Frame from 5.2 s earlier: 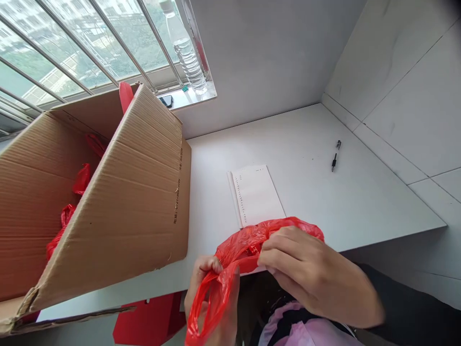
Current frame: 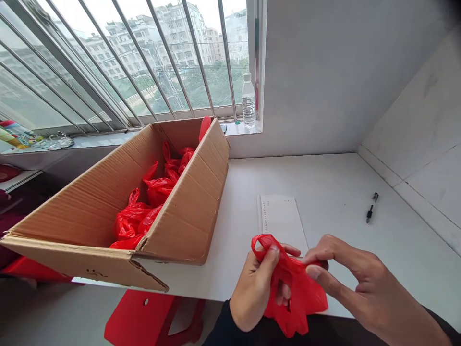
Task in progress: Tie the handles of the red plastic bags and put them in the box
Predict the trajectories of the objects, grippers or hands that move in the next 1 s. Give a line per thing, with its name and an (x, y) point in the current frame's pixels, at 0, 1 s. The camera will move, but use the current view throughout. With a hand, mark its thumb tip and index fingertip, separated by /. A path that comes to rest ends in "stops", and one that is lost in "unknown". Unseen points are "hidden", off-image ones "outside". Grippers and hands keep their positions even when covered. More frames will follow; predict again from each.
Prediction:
red plastic bag: (294, 288) (286, 274)
left hand: (279, 245)/(295, 259) (286, 285)/(287, 269)
right hand: (309, 273)/(303, 275) (288, 257)/(272, 249)

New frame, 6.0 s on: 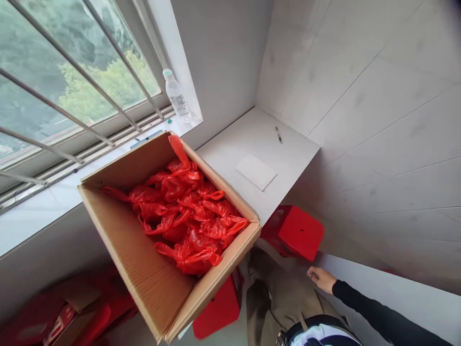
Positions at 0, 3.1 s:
left hand: (223, 325)/(219, 321) outside
right hand: (307, 273)/(309, 276) outside

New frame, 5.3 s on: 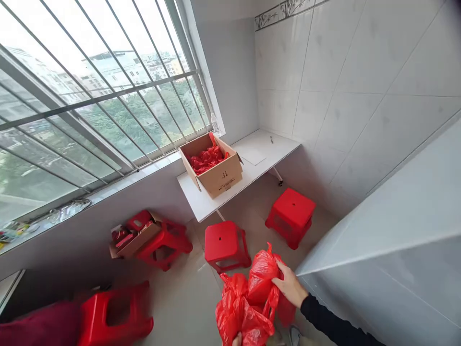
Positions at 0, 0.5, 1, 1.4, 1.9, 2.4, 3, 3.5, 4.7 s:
bunch of red plastic bags: (250, 300) (242, 210) (258, 175) (260, 161) (252, 143) (246, 140) (251, 139) stops
right hand: (275, 277)/(268, 264) (263, 196)/(265, 196) (268, 165)/(270, 168) (265, 148)/(269, 151) (257, 132)/(258, 133) (251, 130)/(250, 129) (268, 147)/(265, 143) (271, 149)/(268, 146) (270, 150)/(268, 148)

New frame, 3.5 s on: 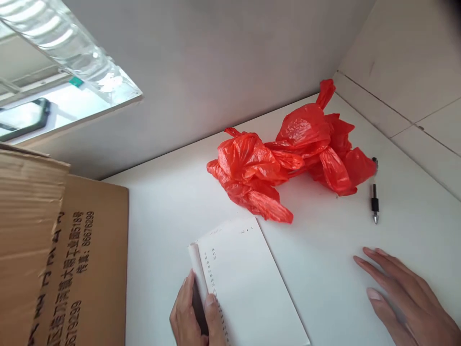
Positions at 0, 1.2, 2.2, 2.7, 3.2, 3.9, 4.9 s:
red plastic bag: hidden hidden hidden (252, 234) outside outside outside
left hand: (211, 301)/(191, 278) outside unknown
right hand: (371, 297)/(359, 262) (364, 292)/(349, 261) (302, 268)/(288, 243) (271, 264)/(261, 228) outside outside outside

